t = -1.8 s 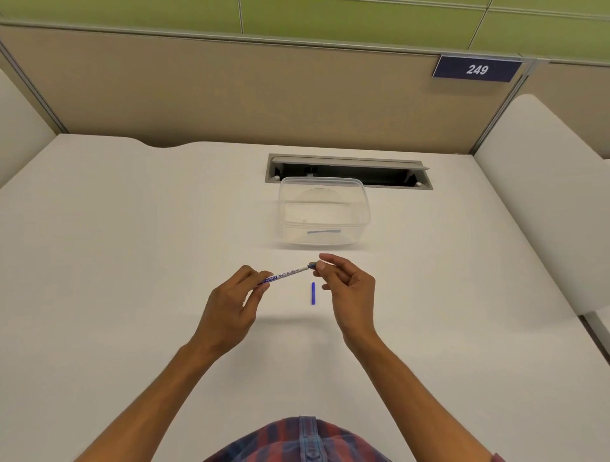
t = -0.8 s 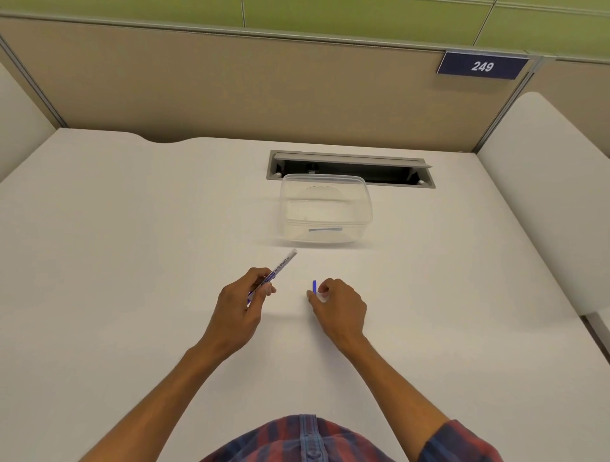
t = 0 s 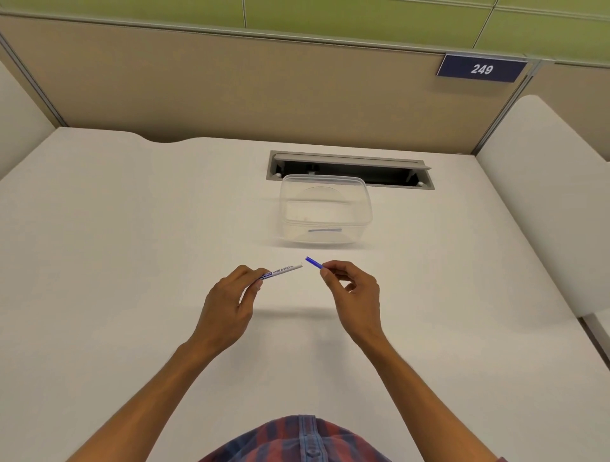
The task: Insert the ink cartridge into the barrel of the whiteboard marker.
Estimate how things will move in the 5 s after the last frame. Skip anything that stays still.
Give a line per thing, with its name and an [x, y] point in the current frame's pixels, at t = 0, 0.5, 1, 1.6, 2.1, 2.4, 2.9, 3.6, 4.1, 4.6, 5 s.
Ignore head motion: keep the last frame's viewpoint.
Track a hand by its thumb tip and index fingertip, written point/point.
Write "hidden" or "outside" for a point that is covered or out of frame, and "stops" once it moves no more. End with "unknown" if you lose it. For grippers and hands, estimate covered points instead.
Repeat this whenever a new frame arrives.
white whiteboard marker with blue cap: [266, 276] [265, 276] [268, 278] [274, 280] [272, 277] [273, 276] [272, 277] [275, 277] [274, 274] [278, 273] [283, 269]
small blue marker end plug: [315, 263] [312, 268] [315, 272] [318, 279] [320, 275] [319, 273] [318, 276] [323, 278] [323, 274] [327, 271] [330, 269]
left hand: [257, 280]/[268, 272] [255, 280]/[266, 272] [258, 281]/[271, 273] [263, 284]/[277, 275] [261, 280]/[274, 272] [261, 278]/[274, 271] [261, 281]/[275, 273] [262, 281]/[277, 272] [262, 278]/[275, 271] [266, 277]/[278, 268] [271, 274]/[283, 264]
right hand: [326, 271]/[323, 269] [325, 271]/[321, 268] [324, 276]/[319, 271] [322, 268]/[318, 286] [321, 279]/[320, 277] [322, 274]/[320, 279] [321, 273]/[322, 278] [327, 266]/[325, 293] [323, 275]/[321, 279] [325, 269]/[325, 280] [333, 268]/[331, 282]

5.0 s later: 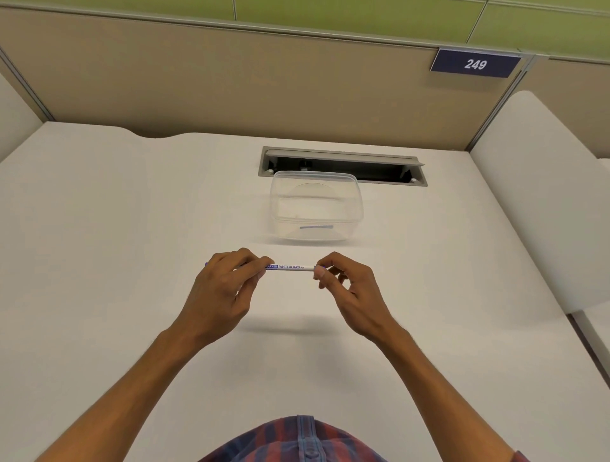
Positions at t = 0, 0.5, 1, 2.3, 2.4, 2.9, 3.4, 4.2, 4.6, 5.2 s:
left hand: [257, 272]/[269, 262] [257, 267]/[269, 259] [260, 268]/[271, 261] [257, 267]/[268, 259] [257, 266]/[268, 259] [260, 267]/[271, 259] [270, 264]/[273, 264] [269, 261]/[272, 261] stops
right hand: [319, 266]/[318, 280] [317, 267]/[316, 269] [323, 256]/[325, 286] [323, 268]/[324, 268] [325, 267]/[323, 268] [326, 259]/[323, 274] [326, 266]/[323, 274] [327, 265]/[324, 274] [330, 263]/[326, 276] [329, 262]/[324, 269]

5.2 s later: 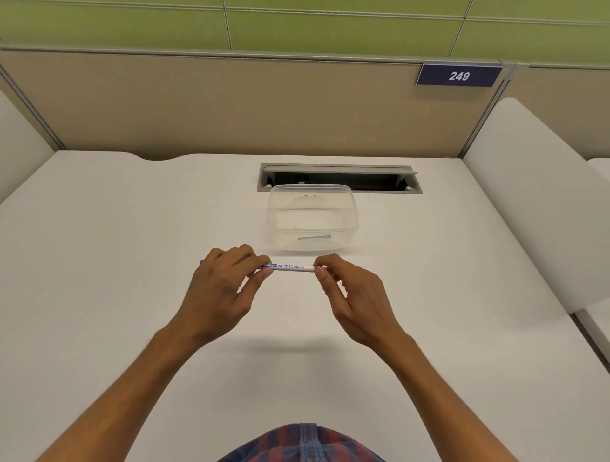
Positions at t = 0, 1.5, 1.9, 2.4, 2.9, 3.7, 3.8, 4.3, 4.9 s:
left hand: [264, 267]/[267, 268] [265, 263]/[267, 261] [264, 266]/[265, 266] [266, 264]/[268, 263] [265, 266]/[268, 267] [265, 264]/[268, 265] [264, 264]/[268, 266] [259, 259]/[259, 257] [267, 262]/[265, 266]
right hand: [321, 268]/[317, 275] [321, 260]/[323, 286] [318, 262]/[319, 285] [321, 260]/[329, 287] [319, 264]/[317, 273] [319, 263]/[319, 274] [317, 264]/[316, 271] [316, 258]/[327, 286] [317, 261]/[320, 277]

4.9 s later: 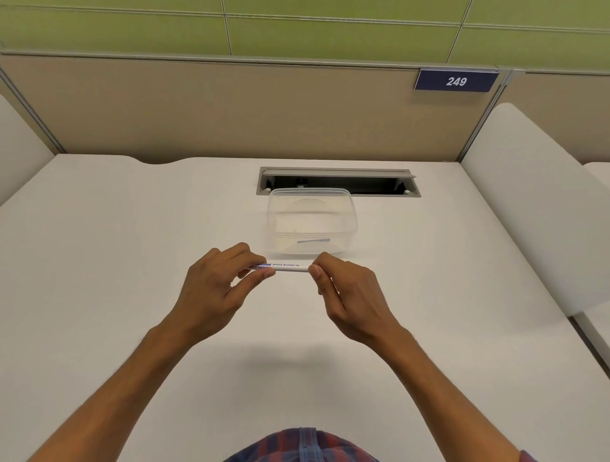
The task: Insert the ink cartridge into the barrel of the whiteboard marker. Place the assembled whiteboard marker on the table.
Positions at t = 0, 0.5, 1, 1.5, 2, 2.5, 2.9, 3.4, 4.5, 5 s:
white whiteboard marker with blue cap: [261, 266] [262, 260] [259, 259] [259, 259] [257, 259] [272, 264] [304, 293] [326, 273] hidden hidden
left hand: [266, 266]/[265, 270] [268, 257]/[259, 255] [266, 260]/[261, 265] [265, 256]/[254, 255] [263, 260]/[260, 258] [263, 271]/[271, 261] [302, 303]/[308, 300] [289, 323]/[272, 297] [272, 330]/[261, 296] [271, 330]/[260, 297]
right hand: [317, 265]/[320, 281] [316, 255]/[325, 286] [315, 258]/[318, 272] [315, 253]/[324, 282] [311, 256]/[318, 279] [313, 248]/[309, 258] [314, 254]/[299, 274] [324, 268]/[330, 283] [321, 268]/[326, 288] [320, 268]/[325, 288]

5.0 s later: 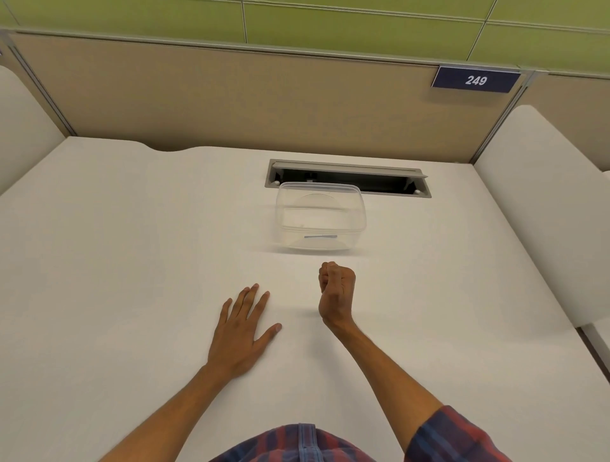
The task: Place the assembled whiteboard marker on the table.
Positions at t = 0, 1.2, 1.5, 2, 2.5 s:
white whiteboard marker with blue cap: hidden [322, 286] [316, 299] [310, 304] [313, 305]
small blue marker end plug: hidden [339, 304] [331, 317] [315, 341] [317, 342]
right hand: [328, 265]/[332, 285] [328, 295]/[327, 293] [318, 318]/[326, 322] [307, 307]/[317, 317] [312, 308]/[322, 322]

